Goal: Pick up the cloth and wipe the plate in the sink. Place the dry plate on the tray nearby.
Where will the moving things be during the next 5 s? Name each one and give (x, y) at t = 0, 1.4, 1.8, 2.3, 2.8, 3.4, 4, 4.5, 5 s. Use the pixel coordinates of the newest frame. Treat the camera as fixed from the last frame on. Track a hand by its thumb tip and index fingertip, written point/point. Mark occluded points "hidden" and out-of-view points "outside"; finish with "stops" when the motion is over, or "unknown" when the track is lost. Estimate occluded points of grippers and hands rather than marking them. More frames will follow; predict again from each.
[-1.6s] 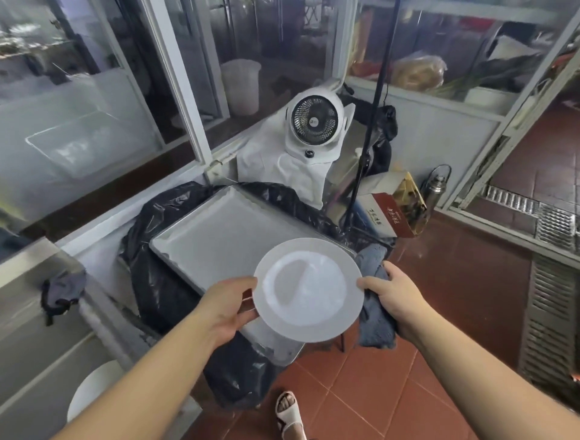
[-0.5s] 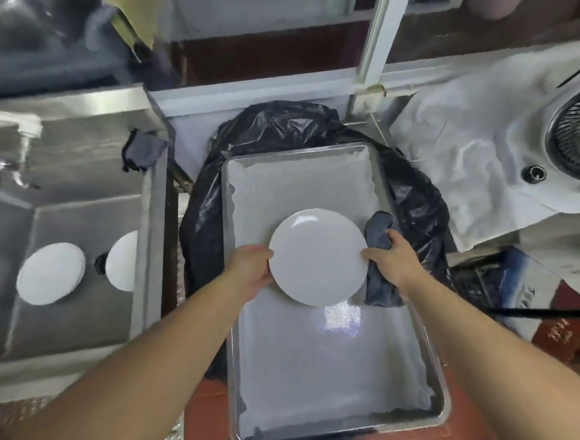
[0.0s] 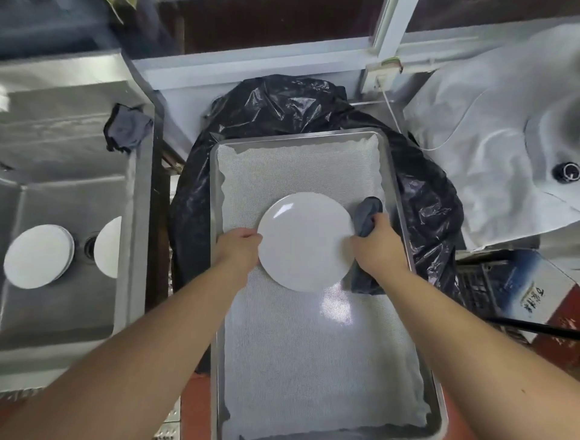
round white plate: (305, 241) (323, 213) stops
dark blue-grey cloth: (366, 245) (287, 311) (51, 397) outside outside outside (26, 302) (62, 288) (75, 286)
left hand: (258, 238)/(260, 234) (160, 345)/(158, 320) outside outside outside outside outside (4, 282)/(2, 289) (22, 286)/(25, 285)
right hand: (358, 240)/(364, 230) (265, 307)/(268, 289) (48, 430)/(71, 390) outside outside outside (10, 294)/(38, 279) (56, 282)/(68, 273) (63, 281)/(83, 268)

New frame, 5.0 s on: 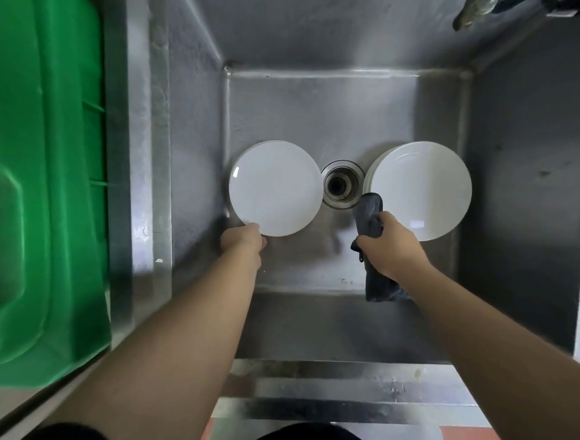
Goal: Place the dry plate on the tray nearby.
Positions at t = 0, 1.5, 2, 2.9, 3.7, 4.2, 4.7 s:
round white plate: (275, 188) (261, 211) (285, 210) hidden hidden hidden hidden
dark blue-grey cloth: (375, 249) (414, 294) outside hidden hidden hidden hidden
left hand: (256, 229)/(257, 229) (242, 242)/(241, 211) (229, 266)/(203, 210) unknown
right hand: (359, 240)/(369, 221) (403, 242)/(402, 241) outside/(555, 256) unknown

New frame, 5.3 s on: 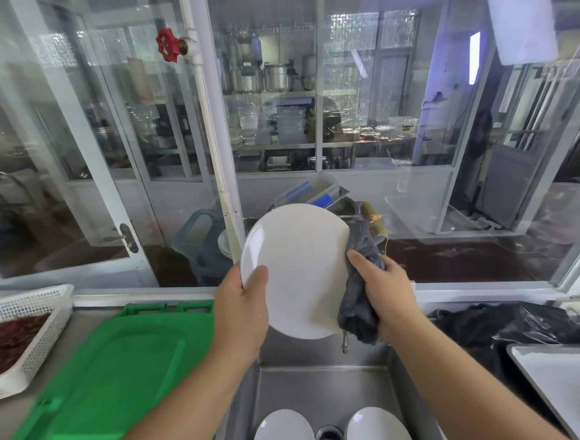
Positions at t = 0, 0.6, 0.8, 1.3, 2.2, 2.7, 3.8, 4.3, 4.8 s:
round white plate: (300, 270) (310, 274) (309, 290) (301, 256) (304, 263) (321, 276) (319, 280) (330, 276) (329, 282)
dark blue-grey cloth: (360, 283) (374, 294) (376, 285) (340, 307) (343, 312) (348, 255) (345, 294) (356, 316) (359, 334)
left hand: (262, 267)/(267, 255) (268, 265)/(273, 254) (268, 266)/(278, 265) (273, 269)/(276, 260) (277, 277)/(284, 263) (294, 291)/(301, 278) (300, 294)/(307, 267) (291, 307)/(320, 265) (302, 327)/(327, 283)
right hand: (350, 250)/(350, 255) (359, 268)/(358, 273) (353, 259)/(353, 261) (336, 274)/(333, 275) (329, 297)/(332, 283) (337, 238)/(339, 225) (339, 263)/(342, 258) (358, 239)/(324, 268) (363, 277)/(337, 272)

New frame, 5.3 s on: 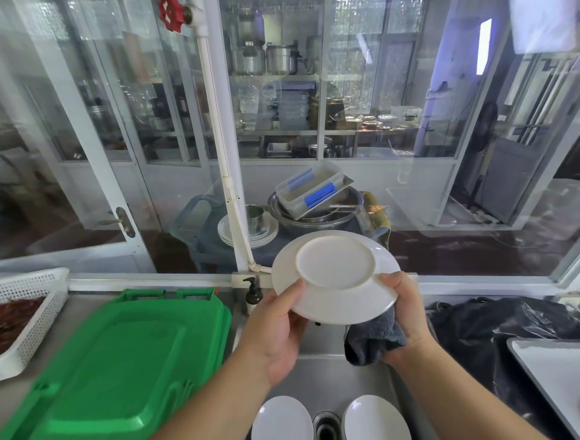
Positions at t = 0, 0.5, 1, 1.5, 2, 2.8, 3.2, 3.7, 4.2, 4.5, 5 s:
round white plate: (335, 277) (320, 282) (326, 286) (331, 297) (323, 274) (318, 259) (322, 271) (315, 264) (325, 273) (325, 279) (316, 265)
dark blue-grey cloth: (372, 336) (380, 331) (359, 257) (330, 250) (377, 286) (373, 287) (381, 302) (373, 291) (388, 294) (388, 291) (358, 314)
left hand: (306, 285)/(307, 275) (294, 289)/(296, 273) (311, 293)/(320, 285) (317, 301)/(321, 291) (310, 290)/(313, 280) (306, 256)/(311, 242) (315, 277)/(315, 255) (306, 254)/(308, 247) (309, 261)/(309, 254) (303, 254)/(314, 248) (316, 275)/(307, 254)
right hand: (375, 280)/(348, 267) (383, 280)/(365, 290) (344, 240)/(348, 221) (319, 243)/(316, 224) (368, 250)/(360, 256) (365, 243)/(356, 254) (368, 257)/(352, 268) (365, 251)/(357, 262) (374, 256)/(363, 264) (378, 248)/(374, 257) (358, 267)/(343, 277)

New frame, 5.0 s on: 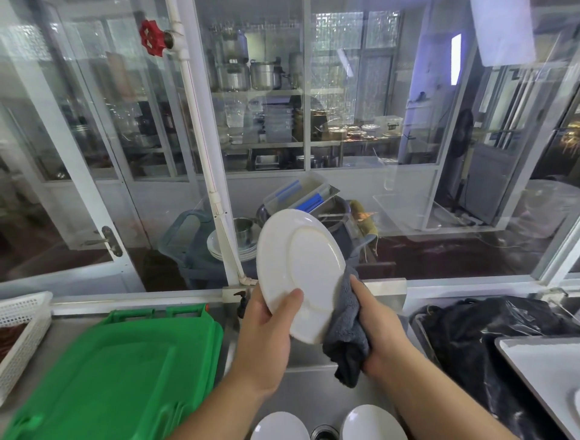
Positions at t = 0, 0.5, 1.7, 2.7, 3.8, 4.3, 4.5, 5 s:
round white plate: (302, 276) (304, 288) (293, 279) (285, 258) (295, 276) (297, 270) (307, 264) (339, 289)
dark blue-grey cloth: (345, 322) (362, 294) (326, 312) (347, 299) (357, 313) (336, 325) (337, 354) (387, 345)
left hand: (300, 287)/(292, 266) (285, 279)/(291, 275) (280, 273)/(287, 262) (278, 267)/(281, 251) (308, 307)/(300, 278) (293, 290)/(296, 275) (307, 301)/(301, 324) (306, 335)/(339, 298)
right hand: (343, 276)/(329, 286) (350, 253)/(354, 260) (311, 293)/(309, 284) (339, 254)/(330, 265) (350, 272)/(339, 274) (340, 280)/(337, 283) (319, 297)/(311, 305) (393, 249)/(349, 277)

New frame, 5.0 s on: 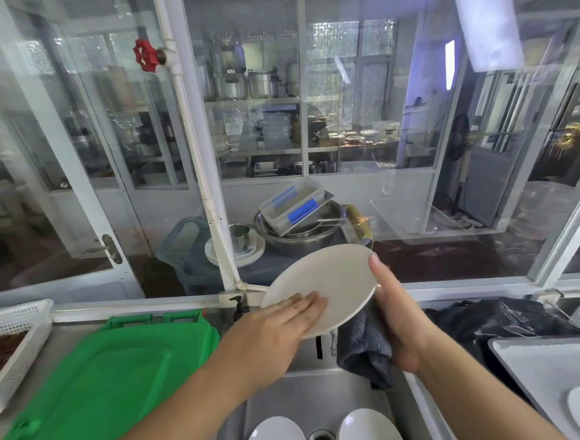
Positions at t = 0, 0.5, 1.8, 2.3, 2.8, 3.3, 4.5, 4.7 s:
round white plate: (320, 290) (361, 311) outside hidden outside outside outside outside
dark blue-grey cloth: (364, 343) (409, 386) outside hidden hidden outside outside outside
left hand: (289, 335)/(321, 299) (355, 353)/(356, 309) outside outside outside outside outside outside
right hand: (369, 251)/(331, 279) (411, 311)/(367, 299) outside unknown

